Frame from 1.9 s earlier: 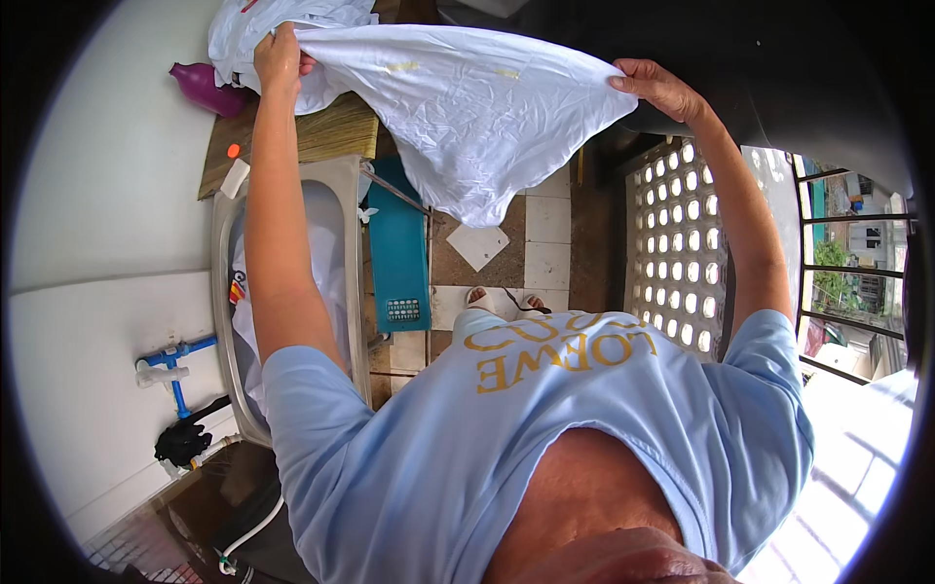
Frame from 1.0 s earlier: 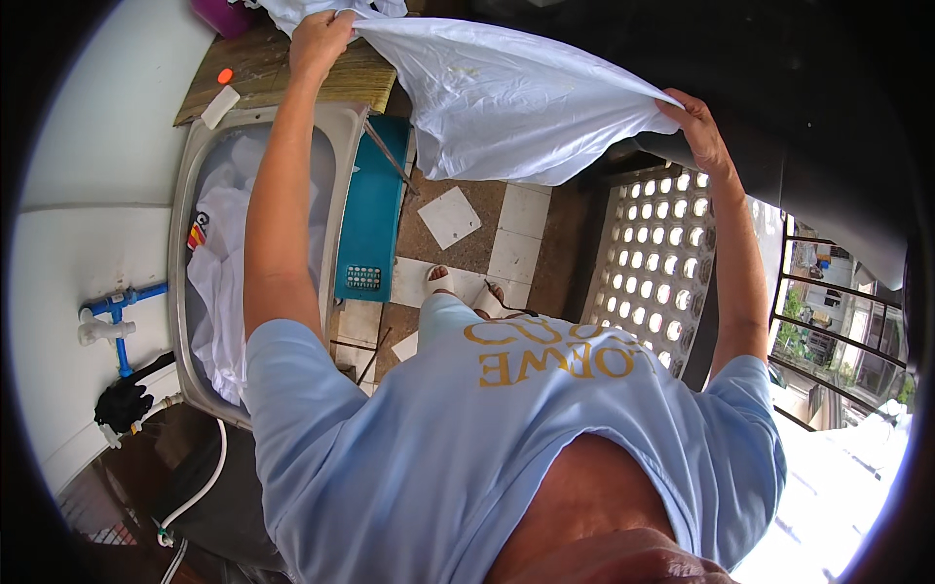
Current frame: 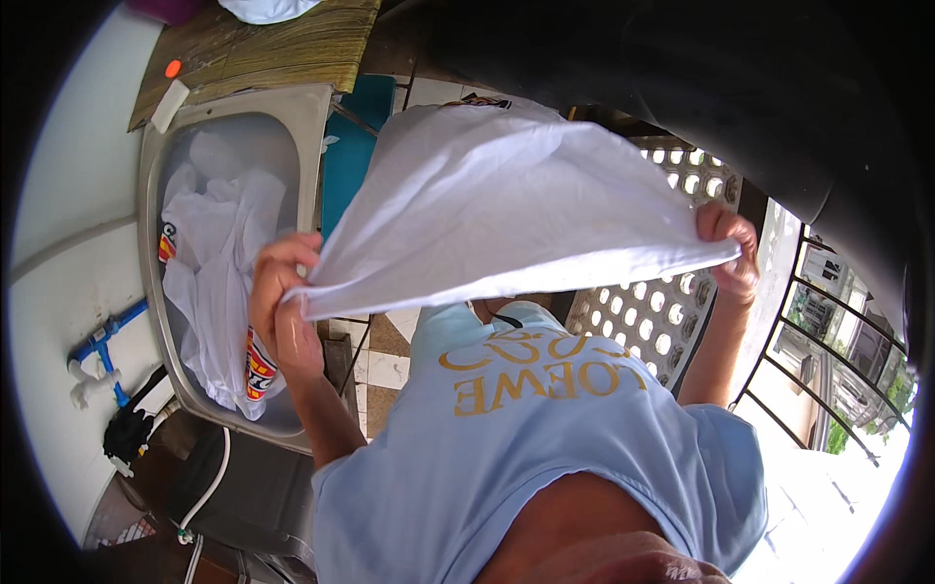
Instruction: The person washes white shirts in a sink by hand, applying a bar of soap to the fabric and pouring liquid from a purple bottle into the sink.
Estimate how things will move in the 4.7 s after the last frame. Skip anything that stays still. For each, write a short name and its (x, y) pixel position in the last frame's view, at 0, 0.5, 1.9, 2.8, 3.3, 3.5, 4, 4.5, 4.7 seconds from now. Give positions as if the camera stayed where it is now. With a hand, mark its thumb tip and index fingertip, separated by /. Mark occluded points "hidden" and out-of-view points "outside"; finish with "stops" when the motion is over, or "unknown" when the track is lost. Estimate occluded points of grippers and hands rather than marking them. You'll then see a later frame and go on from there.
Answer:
white sleeveless shirt with logo: (504, 204) (484, 301) (474, 318) (526, 232) (611, 199) (593, 157) (539, 156) (503, 134) (512, 120)
left hand: (300, 296)/(305, 284) (408, 365)/(388, 351) (395, 389)/(386, 386) (336, 223)/(319, 205) (530, 204)/(539, 41) (555, 132)/(545, 94) (524, 44)/(541, 48) (472, 4)/outside outside
right hand: (732, 267)/(718, 247) (586, 353)/(588, 348) (571, 390)/(575, 394) (711, 184)/(695, 182) unknown

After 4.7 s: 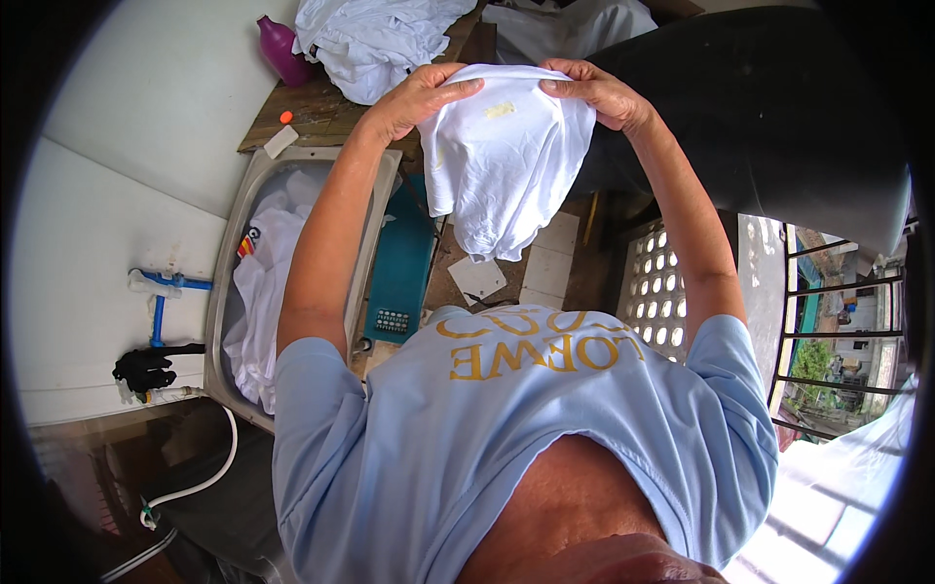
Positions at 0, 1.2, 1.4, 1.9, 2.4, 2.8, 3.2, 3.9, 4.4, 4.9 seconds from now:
white sleeveless shirt with logo: (505, 153) (517, 150) (518, 138) (504, 143) (515, 123) (517, 110) (507, 109) (495, 115) (479, 104) (468, 75)
left hand: (480, 88)/(488, 86) (454, 116)/(452, 118) (470, 84)/(477, 86) (483, 71)/(472, 66) (452, 57)/(460, 52) (462, 34)/(472, 37) (458, 30)/(466, 34) (439, 47)/(449, 54) (436, 56)/(436, 66) (373, 14)/(380, 21)
right hand: (541, 86)/(524, 85) (602, 53)/(582, 51) (605, 47)/(584, 47) (552, 87)/(543, 57) (568, 38)/(563, 24) (570, 25)/(563, 10) (561, 22)/(545, 16) (553, 21)/(533, 21) (543, 4)/(531, 1) outside

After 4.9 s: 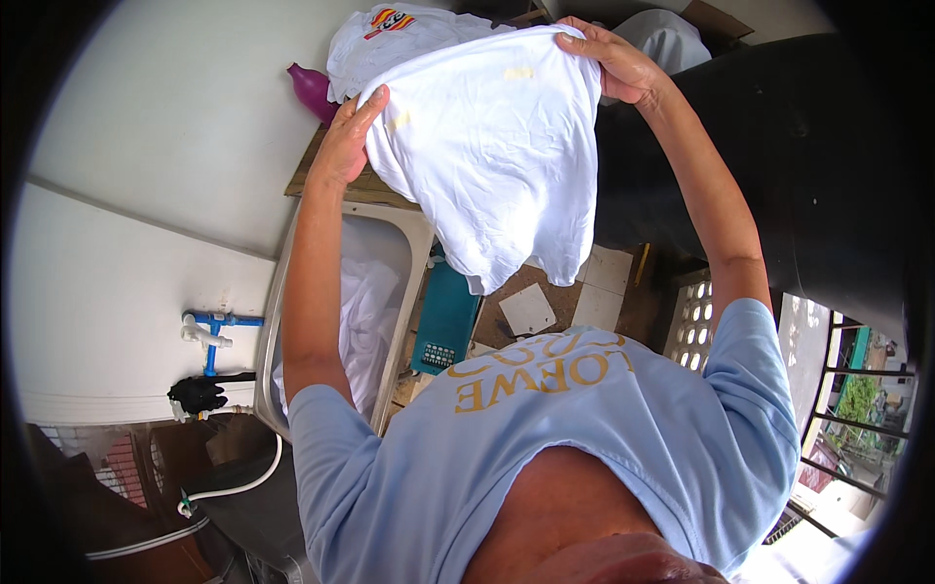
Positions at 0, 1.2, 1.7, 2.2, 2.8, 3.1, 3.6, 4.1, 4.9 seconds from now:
white sleeveless shirt with logo: (494, 149) hidden (264, 288) (351, 301) (356, 297) (326, 292) (328, 294) (323, 283) (329, 296)
white bar of soap: (324, 191) (324, 191) (324, 191) (324, 191) (324, 191) (324, 191) (329, 196) (309, 323) (341, 235)

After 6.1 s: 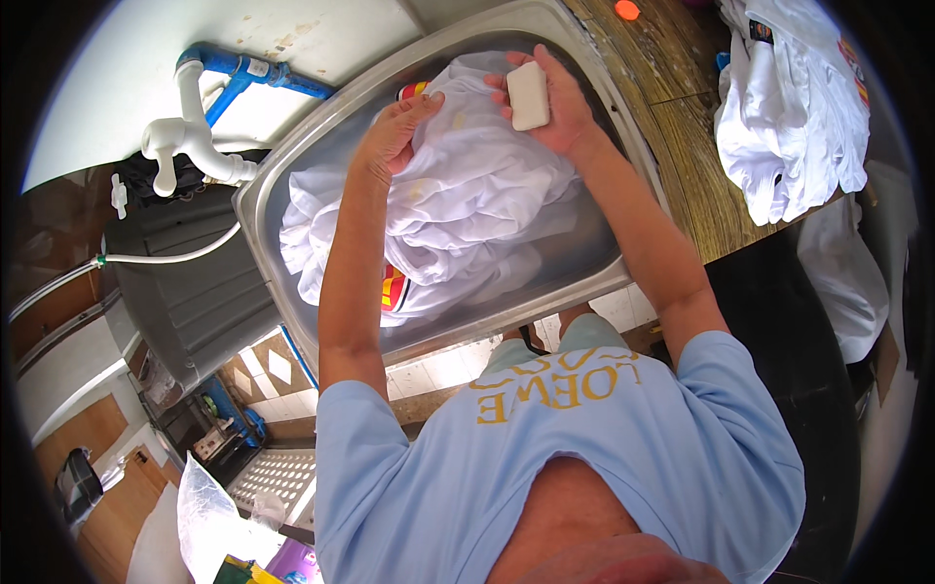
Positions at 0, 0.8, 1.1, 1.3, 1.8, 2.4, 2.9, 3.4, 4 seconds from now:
white sleeveless shirt with logo: (467, 168) (477, 175) (447, 164) (453, 154) stops
white bar of soap: (527, 96) (452, 89) (561, 28) (577, 49) (615, 47) stops
white sleeveless shirt with logo: (825, 66) (825, 66) (825, 66) (825, 66) (829, 51) (825, 44) hidden (841, 372) (739, 462)
left hand: (435, 94)/(449, 100) (414, 92)/(439, 90) (310, 133)/(324, 132) (335, 160)/(332, 170) (436, 103)/(432, 83) (783, 80)/(793, 59) (794, 120)/(807, 100) (846, 344)/(861, 334) (828, 361)/(831, 349)
right hand: (533, 52)/(507, 61) (436, 88)/(438, 77) (537, 36)/(540, 16) (566, 54)/(567, 30) unknown

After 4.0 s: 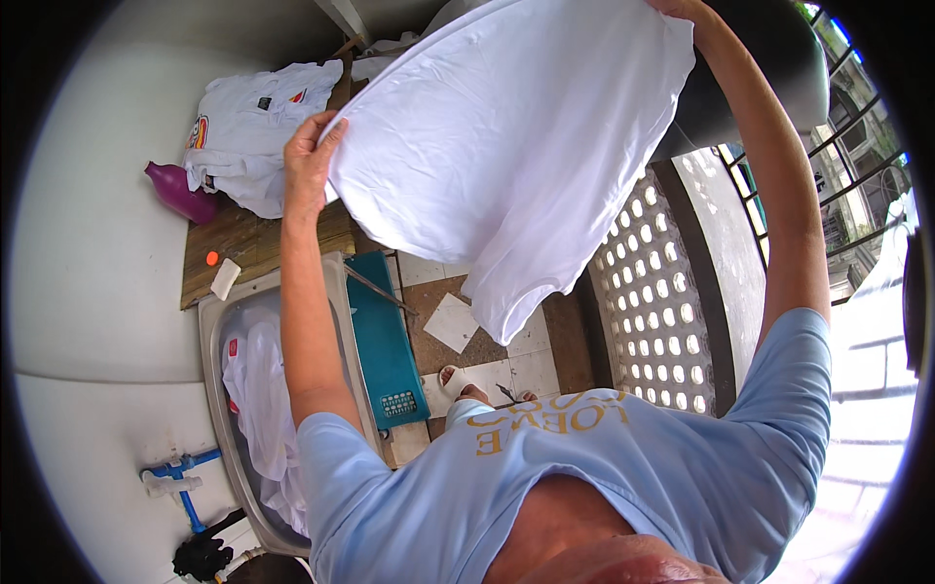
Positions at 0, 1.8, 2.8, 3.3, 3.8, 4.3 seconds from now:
white sleeveless shirt with logo: (519, 153) (467, 193) (469, 177) (461, 165) (471, 183) (484, 198)
left hand: (343, 122)/(345, 118) (255, 39)/(260, 50) (438, 97)/(455, 54) (278, 95)/(282, 90) (256, 144)/(255, 139) (254, 127)/(256, 125)
right hand: outside (627, 35)/(606, 7) (488, 51)/(474, 16) (565, 74)/(549, 60) (613, 112)/(603, 88) (659, 107)/(661, 97)

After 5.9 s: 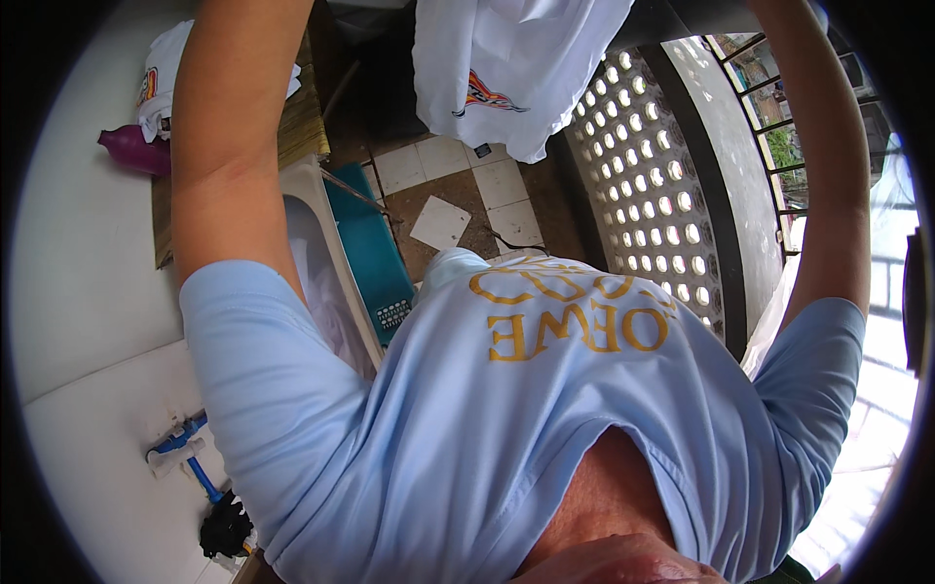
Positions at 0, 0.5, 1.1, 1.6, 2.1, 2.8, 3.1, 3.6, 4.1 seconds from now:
white sleeveless shirt with logo: (511, 70) (568, 75) (618, 195) (512, 223) (522, 174) (442, 149) (452, 141) (452, 130) (447, 136)

